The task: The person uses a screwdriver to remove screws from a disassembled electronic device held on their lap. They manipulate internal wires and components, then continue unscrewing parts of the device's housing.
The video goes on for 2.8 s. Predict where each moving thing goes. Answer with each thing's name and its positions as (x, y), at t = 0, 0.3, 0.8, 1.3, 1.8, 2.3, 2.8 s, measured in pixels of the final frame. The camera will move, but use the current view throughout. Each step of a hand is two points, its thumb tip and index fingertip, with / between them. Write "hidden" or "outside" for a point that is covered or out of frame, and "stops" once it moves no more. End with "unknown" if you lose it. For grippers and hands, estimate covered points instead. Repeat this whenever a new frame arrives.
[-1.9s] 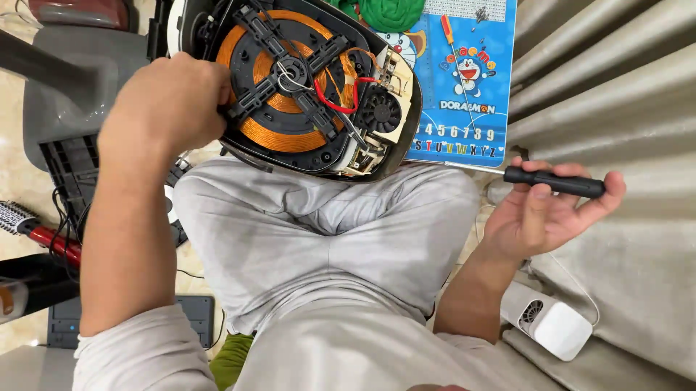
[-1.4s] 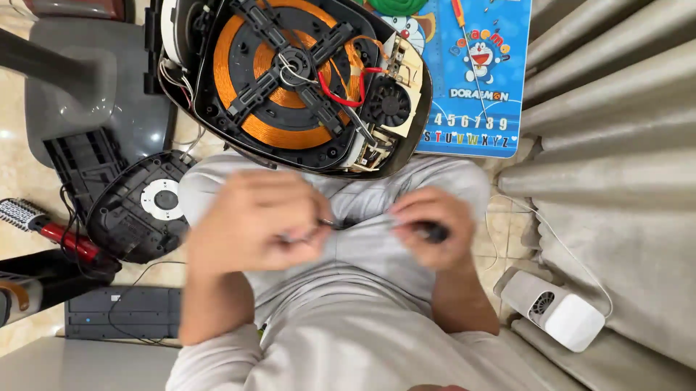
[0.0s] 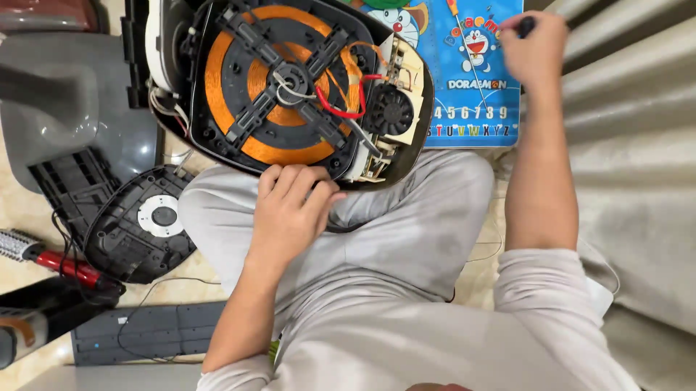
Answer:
opened black cooker with copper coil: (291, 87) (295, 96) (279, 117) (283, 124) stops
black-handled screwdriver: (522, 28) (506, 36) (493, 8) (336, 3) (342, 2) (344, 2) (315, 3)
left hand: (341, 188)/(332, 186) (318, 202)/(313, 198) (260, 223)/(249, 215) (262, 236)/(250, 219) (264, 237)/(250, 219) (264, 238)/(249, 217) (235, 165)/(173, 133)
right hand: (508, 33)/(505, 28) (497, 41)/(498, 39) outside outside outside outside outside

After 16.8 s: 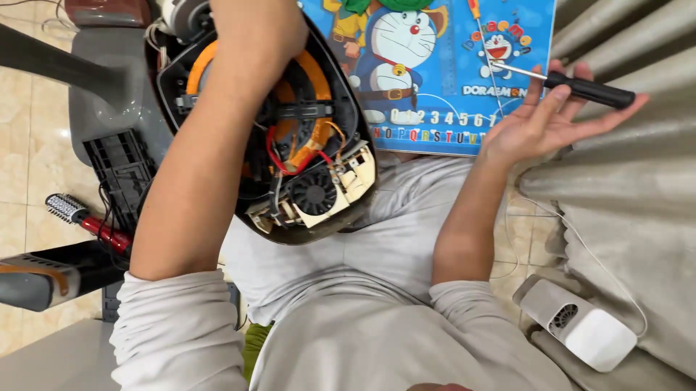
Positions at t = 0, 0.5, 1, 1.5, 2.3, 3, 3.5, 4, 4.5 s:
opened black cooker with copper coil: (269, 115) (270, 104) (269, 101) (269, 104) (267, 101) (268, 109) (274, 117) stops
black-handled screwdriver: (565, 84) (548, 71) (546, 67) (543, 67) (543, 62) (499, 58) (338, 3) (338, 1) (320, 1)
left hand: (299, 16)/(302, 7) (299, 11)/(301, 0) (244, 48)/(245, 38) (224, 55)/(225, 45) (273, 10)/outside (276, 4)/outside (277, 24)/(283, 18) (283, 25)/(282, 17) (288, 11)/(284, 7)
right hand: (562, 85)/(637, 103) (546, 71)/(617, 85) (543, 67)/(613, 79) (542, 66)/(612, 78) (542, 62)/(615, 73) (500, 59)/(586, 51) (329, 21)/outside (333, 13)/outside (314, 19)/outside

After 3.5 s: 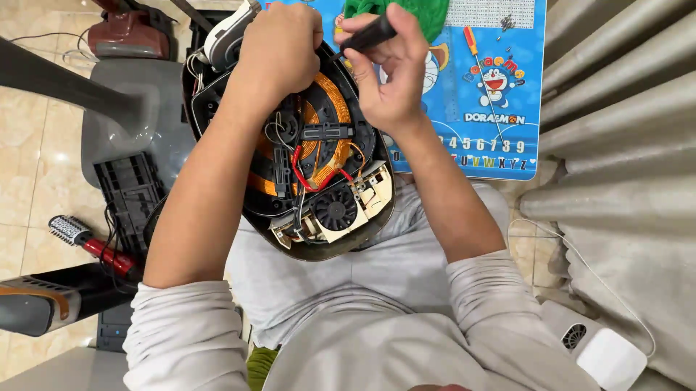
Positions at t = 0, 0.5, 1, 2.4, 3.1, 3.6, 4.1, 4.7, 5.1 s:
black-handled screwdriver: (357, 40) (357, 38) (342, 38) (348, 42) (345, 34) (335, 28) (337, 34) (338, 38) (340, 40)
left hand: (299, 57)/(304, 53) (304, 58)/(304, 52) (310, 47)/(306, 43) stops
right hand: (347, 55)/(389, 15) (351, 49)/(397, 12) (334, 52)/(364, 15) (331, 53)/(384, 21) (346, 48)/outside (348, 29)/outside (350, 35)/outside (343, 38)/(348, 9) (337, 42)/(347, 13)

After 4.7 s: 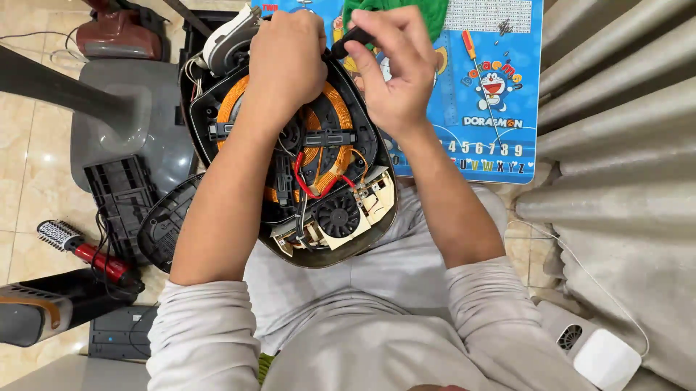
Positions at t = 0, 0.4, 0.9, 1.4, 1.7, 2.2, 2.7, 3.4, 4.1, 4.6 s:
black-handled screwdriver: (344, 46) (345, 48) (347, 42) (348, 44) (349, 43) (347, 44) (356, 45) (514, 94) (569, 133) (572, 131)
left hand: (307, 57)/(310, 55) (308, 56)/(308, 52) (308, 60)/(314, 58) (309, 59)/(312, 55) (308, 63)/(312, 60) (308, 58)/(312, 59) (306, 59)/(314, 55) (310, 56)/(308, 55) (299, 60)/(299, 53) (318, 75)/(317, 73)
right hand: (347, 46)/(355, 18) (341, 50)/(354, 23) (337, 51)/(348, 14) (351, 53)/(364, 5) (353, 54)/(364, 5) (346, 57)/(364, 5) (357, 56)/(385, 12) (530, 102)/(603, 104) (588, 146)/(623, 150) (593, 142)/(629, 143)

